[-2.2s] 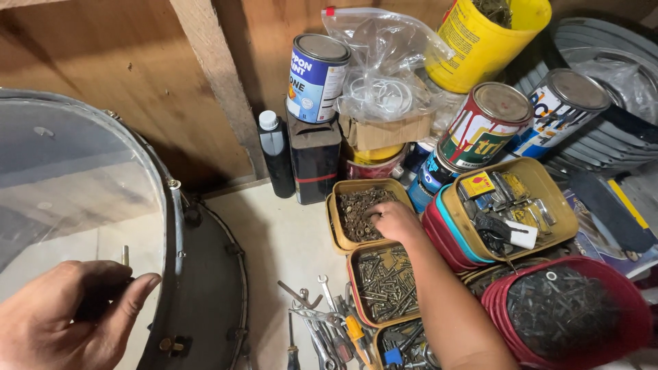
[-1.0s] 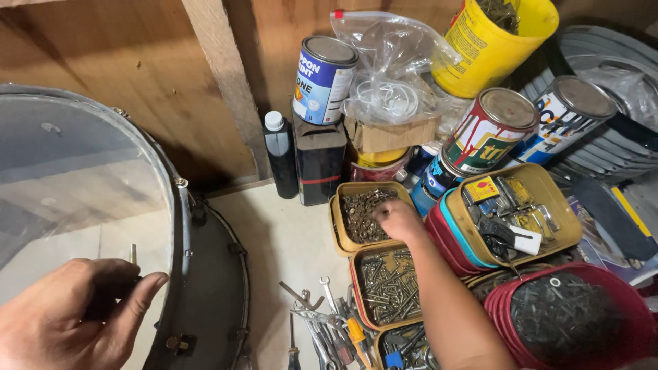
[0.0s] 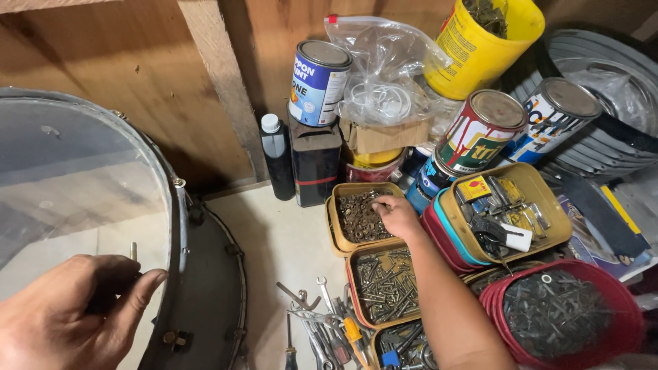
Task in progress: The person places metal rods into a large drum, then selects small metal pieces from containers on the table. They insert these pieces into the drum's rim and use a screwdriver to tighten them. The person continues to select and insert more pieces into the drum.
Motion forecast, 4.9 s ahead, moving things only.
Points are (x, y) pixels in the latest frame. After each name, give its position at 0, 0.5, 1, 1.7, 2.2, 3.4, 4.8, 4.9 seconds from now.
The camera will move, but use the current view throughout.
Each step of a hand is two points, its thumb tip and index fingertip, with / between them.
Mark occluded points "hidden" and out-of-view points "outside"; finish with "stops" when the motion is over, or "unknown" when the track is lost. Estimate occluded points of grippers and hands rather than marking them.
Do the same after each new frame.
long metal bolt: (134, 254) (149, 250) (151, 255) (149, 259) (152, 258) (155, 258) stops
left hand: (154, 279)/(135, 280) (159, 275)/(139, 267) (160, 275)/(140, 269) (157, 280)/(141, 275) (159, 277)/(144, 271) (160, 282)/(146, 274) (161, 275)/(143, 270) (166, 272)/(147, 267)
right hand: (373, 206)/(374, 203) (376, 204)/(377, 203) (377, 208)/(375, 209) (374, 215)/(377, 219) (383, 211)/(375, 200) (381, 217)/(369, 222) (371, 208)/(375, 195) (373, 206)/(375, 194)

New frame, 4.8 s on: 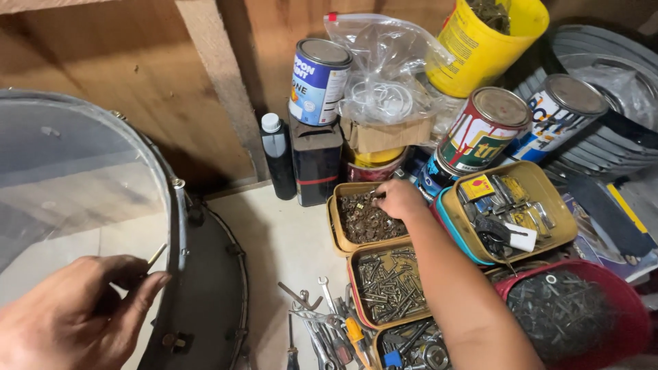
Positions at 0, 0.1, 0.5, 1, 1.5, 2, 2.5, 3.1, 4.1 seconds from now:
left hand: (162, 274)/(144, 269) (167, 272)/(148, 266) (160, 288)/(153, 290) (160, 279)/(145, 274) (162, 275)/(145, 268) stops
right hand: (373, 207)/(376, 194) (375, 205)/(377, 193) (370, 219)/(361, 217) (361, 219)/(363, 214) (367, 220)/(363, 211) (361, 218)/(358, 208) (350, 217)/(359, 208) (379, 208)/(378, 205) (370, 216)/(363, 210)

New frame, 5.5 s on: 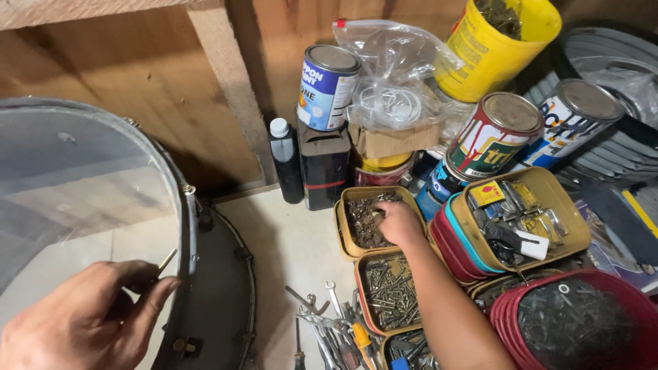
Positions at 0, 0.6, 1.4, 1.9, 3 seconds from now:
long metal bolt: (167, 262) (164, 264) (163, 262) (167, 263) (214, 305)
left hand: (167, 288)/(149, 276) (169, 283)/(147, 276) (165, 280)/(143, 273) (171, 285)/(150, 276) (205, 337)/(193, 322)

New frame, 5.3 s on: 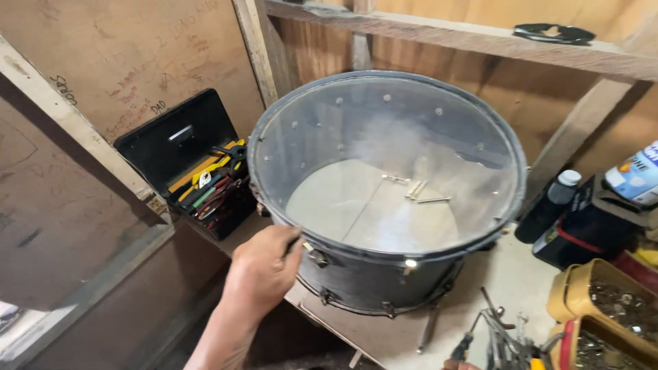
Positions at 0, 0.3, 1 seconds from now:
long metal bolt: (306, 246) (309, 242) (322, 235)
left hand: (300, 243)/(296, 231) (306, 239)/(304, 229) (317, 252)/(320, 239)

